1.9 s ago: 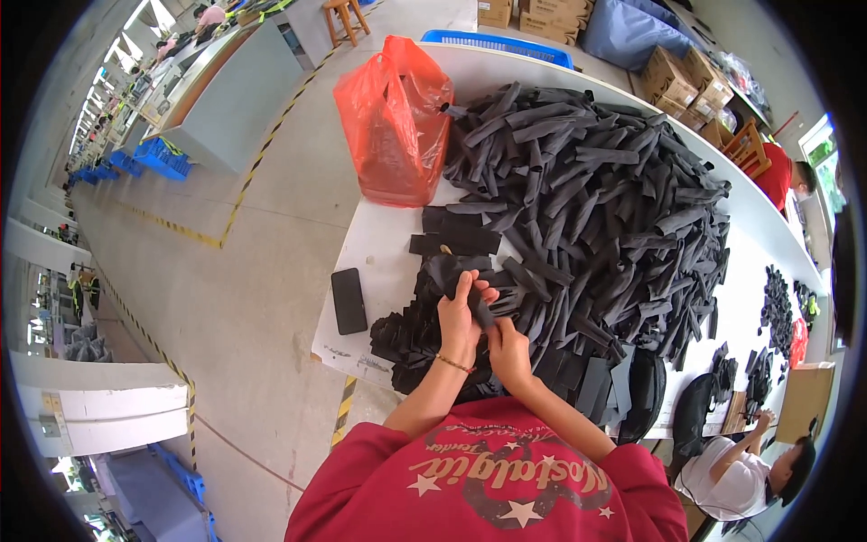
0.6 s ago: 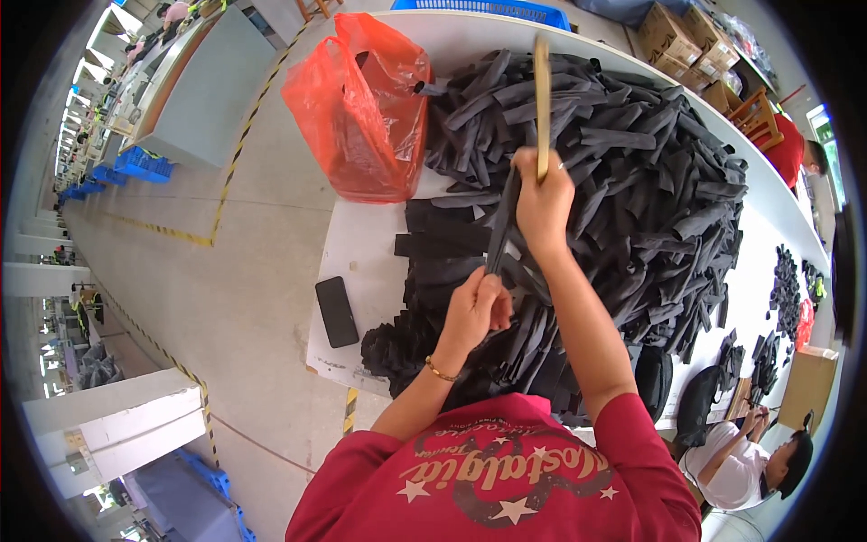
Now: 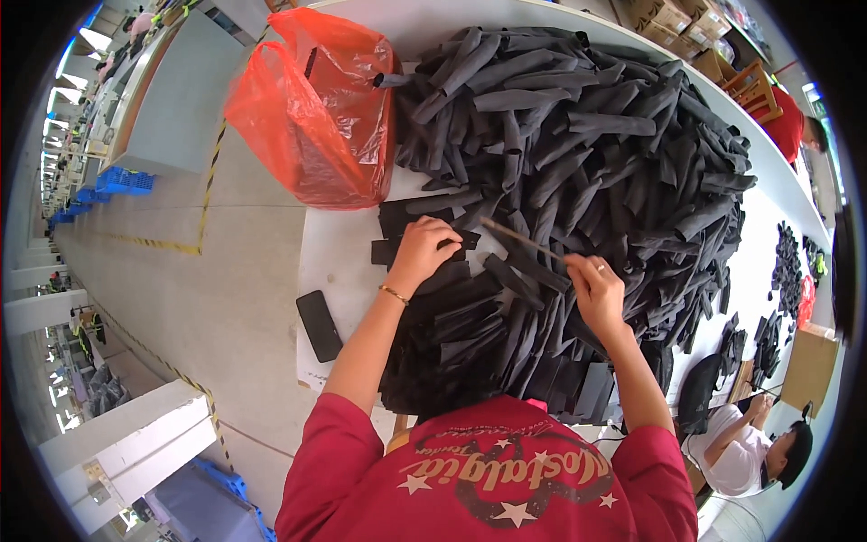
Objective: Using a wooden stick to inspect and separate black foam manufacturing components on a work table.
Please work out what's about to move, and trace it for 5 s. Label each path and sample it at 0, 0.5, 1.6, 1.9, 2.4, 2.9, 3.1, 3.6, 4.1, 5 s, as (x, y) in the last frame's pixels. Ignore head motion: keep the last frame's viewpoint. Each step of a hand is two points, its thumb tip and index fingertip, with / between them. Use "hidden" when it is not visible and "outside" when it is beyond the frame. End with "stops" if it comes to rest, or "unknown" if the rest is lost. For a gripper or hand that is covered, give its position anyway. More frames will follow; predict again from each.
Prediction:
wooden stick: (528, 243) (518, 288) (476, 344) (494, 372) (485, 291) (495, 118) (591, 37) (519, 217) (514, 290) (455, 309)
black foam sleeve: (454, 240) (494, 282) (454, 309) (457, 332) (466, 323) (482, 242) hidden hidden hidden hidden
black foam sleeve: hidden hidden hidden hidden hidden (416, 250) (416, 250) (432, 227) (472, 282) (447, 310)
left hand: (457, 248)/(457, 242) (502, 306)/(502, 299) (439, 282)/(451, 279) (438, 289)/(453, 294) (425, 277)/(442, 284) (472, 284)/(484, 301) (450, 273)/(456, 287) (428, 225)/(424, 218) (451, 283)/(449, 274) (451, 302)/(467, 298)
right hand: (577, 265)/(575, 257) (523, 309)/(518, 292) (485, 358)/(488, 360) (520, 407)/(525, 408) (490, 337)/(496, 335) (501, 190)/(509, 197) (561, 85)/(563, 94) (568, 242)/(568, 227) (527, 297)/(523, 283) (481, 345)/(483, 347)

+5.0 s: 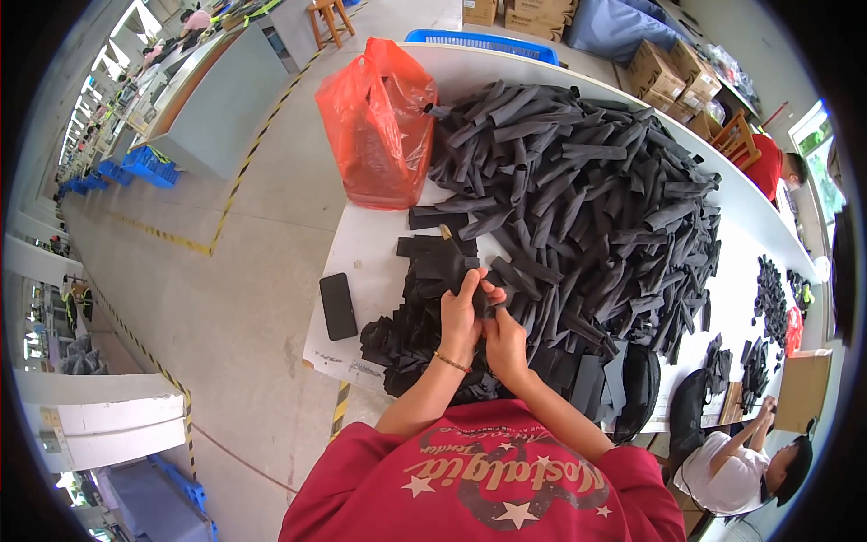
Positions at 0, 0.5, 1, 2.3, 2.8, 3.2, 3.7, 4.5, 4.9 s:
wooden stick: (470, 280) (479, 333) (508, 269) (514, 241) (516, 261) (521, 279) (484, 282) (478, 322) (496, 367)
black foam sleeve: (465, 275) (437, 279) (482, 291) hidden hidden hidden hidden hidden hidden
black foam sleeve: hidden hidden hidden (453, 228) (452, 246) (460, 256) (462, 268) (462, 290) (448, 307)
left hand: (469, 267)/(481, 270) (445, 254)/(455, 259) (440, 250)/(456, 254) (455, 222)/(453, 215) (447, 241)/(444, 232) (450, 258)/(456, 239) (471, 265)/(449, 233) (450, 259)/(456, 268) (425, 257)/(437, 263)
right hand: (490, 312)/(491, 318) (496, 359)/(495, 365) (501, 300)/(507, 300) (549, 258)/(547, 249) (555, 278)/(554, 268) (557, 294)/(557, 282) (500, 308)/(501, 297) (486, 334)/(489, 334) (523, 397)/(528, 394)

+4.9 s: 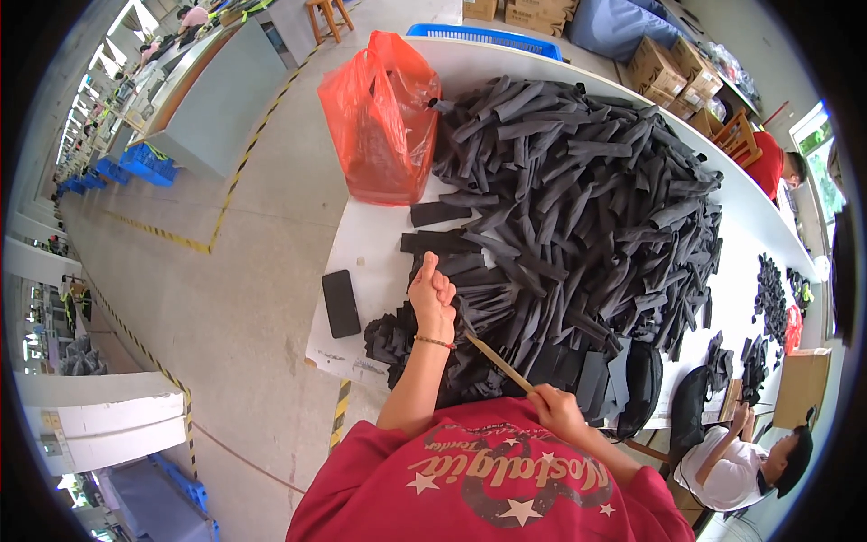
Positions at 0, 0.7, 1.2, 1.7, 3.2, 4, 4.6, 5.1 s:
wooden stick: (501, 364) (510, 224) (580, 122) (527, 234) (484, 324) (505, 302) (484, 313) (517, 323)
black foam sleeve: (454, 305) (510, 275) hidden hidden hidden hidden hidden hidden
black foam sleeve: hidden hidden (441, 213) (453, 229) (460, 287) (444, 251) (457, 270) (491, 279)
left hand: (430, 253)/(442, 260) (513, 296)/(511, 305) (458, 222)/(454, 219) (451, 224)/(449, 220) (437, 252)/(450, 257) (423, 222)/(436, 225) (452, 239)/(461, 249) (463, 244)/(488, 245)
right hand: (529, 394)/(534, 391) (527, 262)/(532, 264) (587, 161)/(598, 158) (563, 248)/(558, 238) (492, 342)/(495, 340) (522, 329)/(526, 326) (494, 335)/(498, 336) (527, 353)/(531, 356)

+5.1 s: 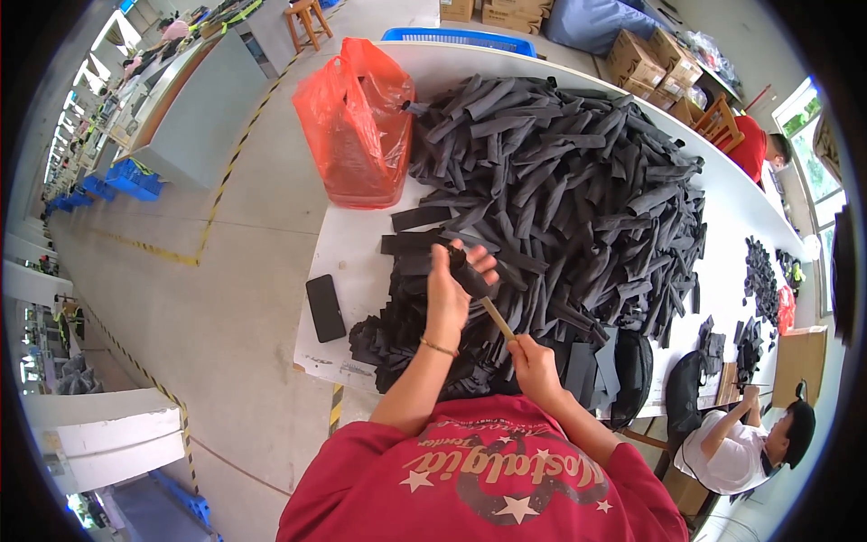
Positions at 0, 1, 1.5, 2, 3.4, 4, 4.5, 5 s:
wooden stick: (497, 318) (505, 217) (577, 126) (575, 122) (501, 249) (507, 265) (460, 273) (462, 312)
black foam sleeve: (467, 275) (500, 268) (526, 228) (549, 190) hidden hidden hidden hidden
black foam sleeve: (421, 217) (421, 217) (421, 217) (421, 217) (465, 237) (443, 249) (455, 269) (432, 274)
left hand: (438, 242)/(463, 242) (500, 281)/(500, 296) (497, 250)/(498, 254) (542, 217)/(547, 224) (463, 238)/(461, 234) (439, 243)/(438, 241) (435, 239)/(420, 216) (425, 243)/(434, 251)
right hand: (510, 347)/(514, 350) (507, 261)/(515, 269) (563, 149)/(576, 156) (567, 160)/(566, 165) (528, 263)/(518, 248) (557, 283)/(550, 270) (492, 300)/(486, 287) (476, 331)/(474, 329)

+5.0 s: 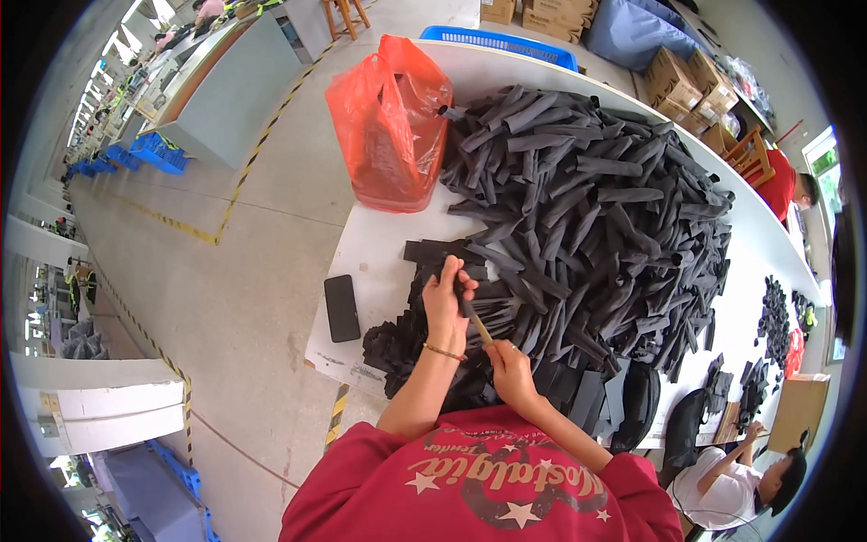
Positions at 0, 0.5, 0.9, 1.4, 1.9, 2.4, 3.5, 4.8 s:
wooden stick: (481, 329) (518, 374) (535, 263) (612, 180) (634, 184) (537, 246) (481, 314) (531, 349)
black foam sleeve: (457, 289) (469, 314) (519, 296) (527, 284) hidden hidden hidden hidden
black foam sleeve: hidden hidden hidden hidden (452, 246) (460, 260) (465, 295) (448, 297)
left hand: (452, 257)/(461, 265) (423, 254)/(440, 268) (502, 286)/(506, 290) (510, 304)/(506, 327) (496, 303)/(491, 318) (463, 258)/(461, 254) (459, 270)/(466, 273) (406, 245)/(421, 252)
right hand: (493, 349)/(491, 347) (544, 412)/(549, 405) (521, 309)/(520, 311) (582, 223)/(578, 231) (584, 214)/(581, 218) (572, 275)/(571, 263) (491, 334)/(491, 327) (518, 393)/(532, 379)

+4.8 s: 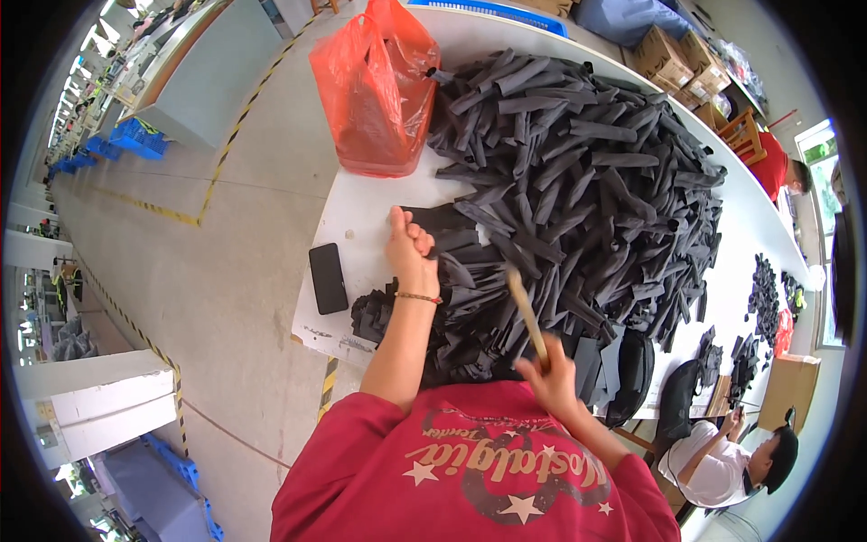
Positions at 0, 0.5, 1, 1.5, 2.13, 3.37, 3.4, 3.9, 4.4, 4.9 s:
wooden stick: (527, 316) (537, 200) (605, 131) (524, 236) (514, 269) (501, 334) (502, 333) (478, 395) (433, 371) (634, 136)
black foam sleeve: (440, 262) (518, 258) hidden hidden hidden hidden hidden hidden hidden hidden
black foam sleeve: hidden hidden hidden (450, 240) (477, 255) (455, 272) (455, 271) (434, 241) (501, 216) (569, 191)
left hand: (395, 209)/(411, 216) (514, 287)/(514, 294) (463, 246)/(461, 243) (450, 243)/(448, 238) (463, 260)/(461, 252) (408, 211)/(429, 209) (405, 211)/(426, 210) (411, 199)/(422, 206) (403, 234)/(413, 239) (503, 289)/(501, 306)
right hand: (515, 361)/(530, 347) (533, 247)/(539, 256) (599, 166)/(611, 163) (566, 260)/(564, 247) (545, 282)/(538, 264) (530, 370)/(532, 367) (531, 369)/(533, 367) (529, 390)/(530, 389) (480, 366)/(482, 358) (600, 180)/(599, 185)

